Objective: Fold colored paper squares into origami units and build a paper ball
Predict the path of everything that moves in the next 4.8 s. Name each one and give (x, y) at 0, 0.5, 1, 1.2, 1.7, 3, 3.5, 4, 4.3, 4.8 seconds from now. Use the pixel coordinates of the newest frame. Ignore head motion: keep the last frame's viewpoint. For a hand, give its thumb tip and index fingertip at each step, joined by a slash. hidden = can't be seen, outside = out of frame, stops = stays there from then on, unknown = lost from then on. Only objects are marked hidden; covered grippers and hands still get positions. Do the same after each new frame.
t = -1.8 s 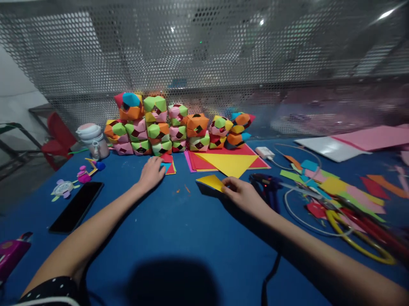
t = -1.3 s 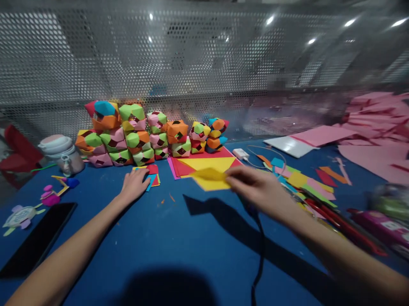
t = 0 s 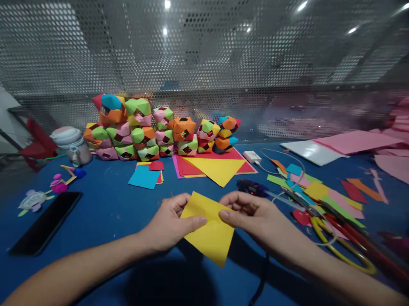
small yellow paper square: (210, 226) (196, 248) (190, 228) (191, 227) (191, 186) (176, 169) (177, 169) (177, 169) (178, 170) (180, 171)
large yellow paper triangle: (219, 169) (219, 169) (219, 169) (219, 169) (219, 169) (222, 169) (201, 164) (196, 168) (191, 174) (191, 174)
small red folded paper piece: (157, 166) (157, 166) (157, 166) (157, 166) (157, 166) (157, 166) (157, 166) (157, 166) (157, 166) (173, 156)
blue paper square: (144, 178) (144, 178) (144, 178) (144, 178) (144, 178) (144, 178) (144, 178) (132, 177) (147, 181) (152, 183)
left hand: (211, 219)/(206, 211) (193, 249)/(196, 244) (187, 236)/(193, 227) (188, 236)/(192, 227) (175, 203)/(176, 200) (178, 179)/(179, 174) (191, 180)/(190, 178) (157, 179)/(161, 175) (136, 175)/(142, 170) (143, 181)/(147, 181)
right hand: (217, 213)/(217, 212) (202, 222)/(200, 220) (201, 224)/(197, 211) (201, 219)/(201, 214) (197, 180)/(199, 176) (201, 174)/(203, 168) (189, 175)/(190, 169) (183, 171)/(184, 167) (164, 173)/(163, 166) (174, 159)/(175, 148)

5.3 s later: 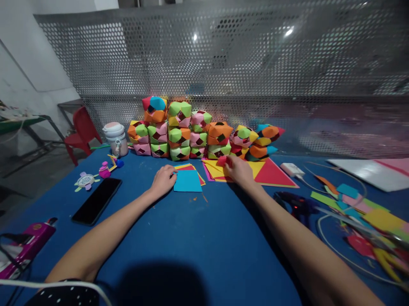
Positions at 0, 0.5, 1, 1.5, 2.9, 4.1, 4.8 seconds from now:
blue paper square: (187, 181) (190, 184) (192, 194) (200, 207) (194, 197) (209, 242) (224, 241)
stack of small colored paper squares: (199, 177) (199, 177) (186, 176) (194, 184) stops
left hand: (174, 175)/(178, 174) (185, 187)/(183, 176) (187, 195)/(187, 183) (192, 187)/(189, 176) (185, 201)/(194, 195) (214, 224)/(200, 204) (200, 212)/(203, 217)
right hand: (227, 163)/(226, 157) (202, 171)/(201, 164) (187, 173)/(183, 169) (202, 192)/(202, 186) (204, 203)/(197, 198) (247, 242)/(231, 220) (241, 224)/(236, 211)

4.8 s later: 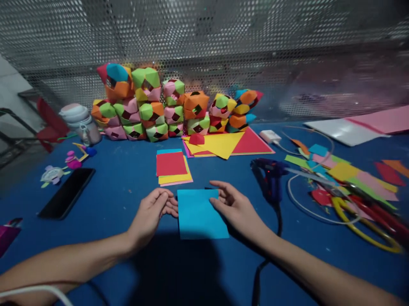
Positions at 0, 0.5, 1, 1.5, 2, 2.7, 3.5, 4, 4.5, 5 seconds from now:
blue paper square: (201, 213) (201, 217) (204, 219) (205, 222) (202, 233) (196, 213) (195, 228) (192, 231) (192, 221) (190, 225)
left hand: (170, 191)/(175, 196) (169, 193)/(172, 201) (167, 199)/(170, 212) (166, 212)/(169, 208) (181, 213)/(182, 207) (174, 204)/(178, 200) (173, 207)/(180, 208) (172, 210)/(178, 216) (173, 202)/(179, 203) (170, 204)/(177, 208)
right hand: (211, 196)/(209, 184) (210, 197)/(207, 187) (213, 200)/(210, 192) (215, 202)/(211, 196) (208, 212)/(202, 194) (206, 204)/(203, 187) (207, 225)/(197, 222) (206, 237)/(197, 236) (206, 215)/(199, 212) (202, 225)/(196, 220)

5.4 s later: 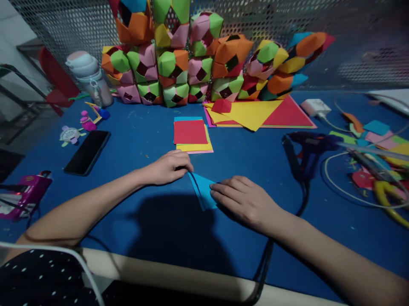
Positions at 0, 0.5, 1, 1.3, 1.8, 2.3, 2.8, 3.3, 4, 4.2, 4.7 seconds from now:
blue paper square: (206, 191) (203, 192) (203, 193) (203, 193) (203, 192) (204, 191) (211, 196) (218, 195) (210, 194) stops
left hand: (187, 169)/(193, 175) (185, 170)/(191, 175) (192, 175)/(191, 176) (192, 174)/(191, 176) (191, 172)/(191, 175) (194, 172)/(194, 171) (204, 200)/(198, 201) (205, 200)/(205, 198) (205, 200)/(192, 186) (201, 185)/(195, 175) (193, 182)/(207, 172)
right hand: (221, 199)/(211, 196) (219, 206)/(207, 201) (219, 206)/(209, 202) (218, 205)/(208, 203) (217, 206)/(209, 201) (218, 206)/(208, 202) (234, 207)/(232, 209) (257, 203)/(240, 198) (235, 204)/(224, 200) (226, 205)/(223, 197) (228, 202)/(220, 192)

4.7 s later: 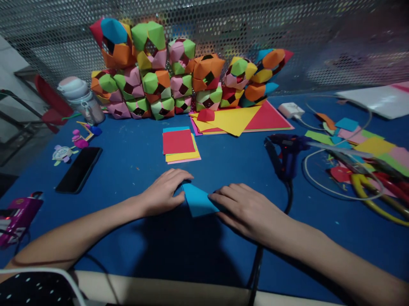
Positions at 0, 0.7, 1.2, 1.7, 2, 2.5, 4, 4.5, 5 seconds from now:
blue paper square: (199, 201) (200, 195) (198, 195) (198, 197) (199, 197) (199, 196) (212, 193) (209, 192) (207, 193)
left hand: (183, 192)/(195, 181) (184, 185)/(191, 179) (180, 179)/(188, 177) (181, 179)/(188, 181) (180, 179)/(188, 183) (176, 176)/(184, 178) (204, 210)/(195, 193) (204, 207)/(194, 189) (204, 206)/(194, 190)
right hand: (217, 210)/(210, 200) (211, 201)/(201, 194) (211, 203)/(202, 198) (213, 205)/(203, 198) (213, 204)/(204, 199) (213, 204)/(204, 198) (255, 194)/(236, 190) (236, 192)/(227, 194) (229, 192)/(218, 188)

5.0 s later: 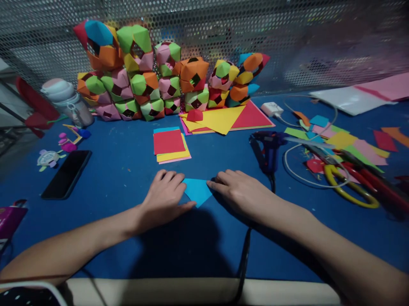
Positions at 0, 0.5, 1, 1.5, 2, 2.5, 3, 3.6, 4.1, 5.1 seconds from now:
blue paper square: (198, 191) (197, 194) (197, 191) (193, 183) (198, 186) (198, 196) (195, 196) (196, 197) stops
left hand: (195, 203)/(185, 189) (194, 205)/(193, 190) (187, 194)/(191, 183) (188, 184)/(184, 184) (180, 182)/(180, 180) (178, 184)/(183, 184) (176, 186)/(180, 190) (175, 186)/(180, 193) (175, 187)/(181, 193) (186, 192)/(190, 195)
right hand: (218, 189)/(208, 185) (210, 188)/(202, 182) (212, 184)/(208, 179) (203, 179)/(204, 160) (207, 181)/(201, 165) (206, 186)/(199, 183) (206, 195)/(200, 197) (207, 202)/(203, 201) (209, 203)/(204, 202) (210, 206)/(209, 209)

